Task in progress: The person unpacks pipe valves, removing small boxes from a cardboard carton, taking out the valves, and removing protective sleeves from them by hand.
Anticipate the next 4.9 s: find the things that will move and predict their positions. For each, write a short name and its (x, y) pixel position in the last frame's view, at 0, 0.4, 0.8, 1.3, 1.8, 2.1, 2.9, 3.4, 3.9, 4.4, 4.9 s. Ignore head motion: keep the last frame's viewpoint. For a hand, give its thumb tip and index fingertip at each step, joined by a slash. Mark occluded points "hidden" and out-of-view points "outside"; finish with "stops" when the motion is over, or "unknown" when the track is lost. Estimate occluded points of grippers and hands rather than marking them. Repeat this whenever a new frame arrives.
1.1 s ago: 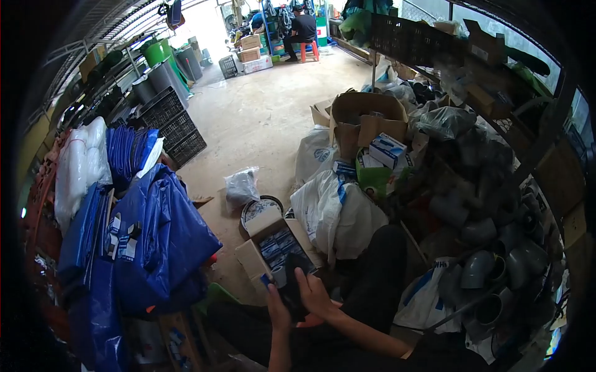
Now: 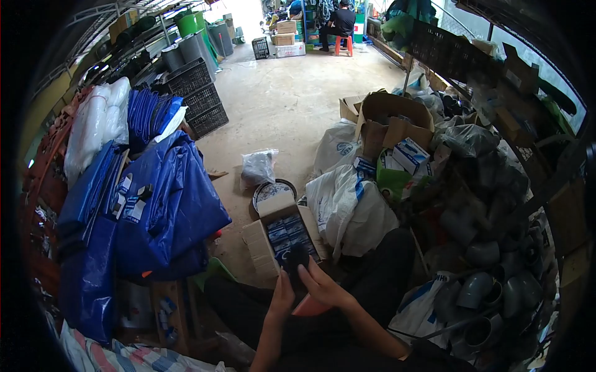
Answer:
gray pipe valve with blue handle: hidden hidden hidden (300, 260) (303, 269) (306, 267) (285, 257) (238, 274) (204, 284) (173, 287) hidden
black fabric sleeve with pale cuff: (297, 265) (296, 265) (294, 266) (319, 255) (316, 272) (326, 259) (307, 260) (274, 261) (274, 280) (304, 287) (302, 282)
left hand: (282, 270)/(295, 261) (283, 265)/(299, 269) (273, 263)/(290, 267) (298, 266)/(298, 261) (298, 262)/(299, 244) (293, 257)/(304, 251) (277, 256)/(280, 249) (260, 266)/(264, 255) (192, 285)/(197, 281) (176, 286)/(172, 287) (175, 281)/(162, 281)
right hand: (298, 270)/(297, 255) (295, 270)/(304, 250) (293, 280)/(304, 267) (313, 263)/(314, 262) (308, 280)/(303, 271) (314, 270)/(312, 263) (301, 273)/(304, 269) (282, 282)/(284, 279) (305, 275)/(307, 281) (306, 280)/(312, 286) (308, 280)/(315, 284)

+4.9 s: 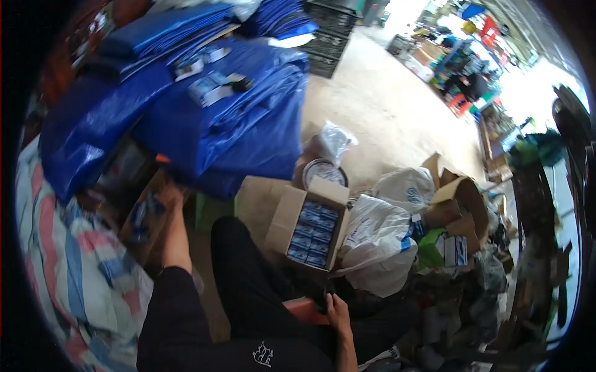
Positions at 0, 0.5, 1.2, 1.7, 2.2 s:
black fabric sleeve with pale cuff: (322, 292) (329, 289) (348, 296) (360, 314) (328, 308)
left hand: (186, 186)/(172, 176) (216, 200)/(210, 191) (356, 308)/(351, 305) (358, 355)/(368, 350) (365, 339)/(377, 333)
right hand: (330, 295)/(330, 301) (340, 290)/(339, 284) (338, 298)/(338, 289) (340, 295)/(342, 285) (317, 293)/(318, 282)

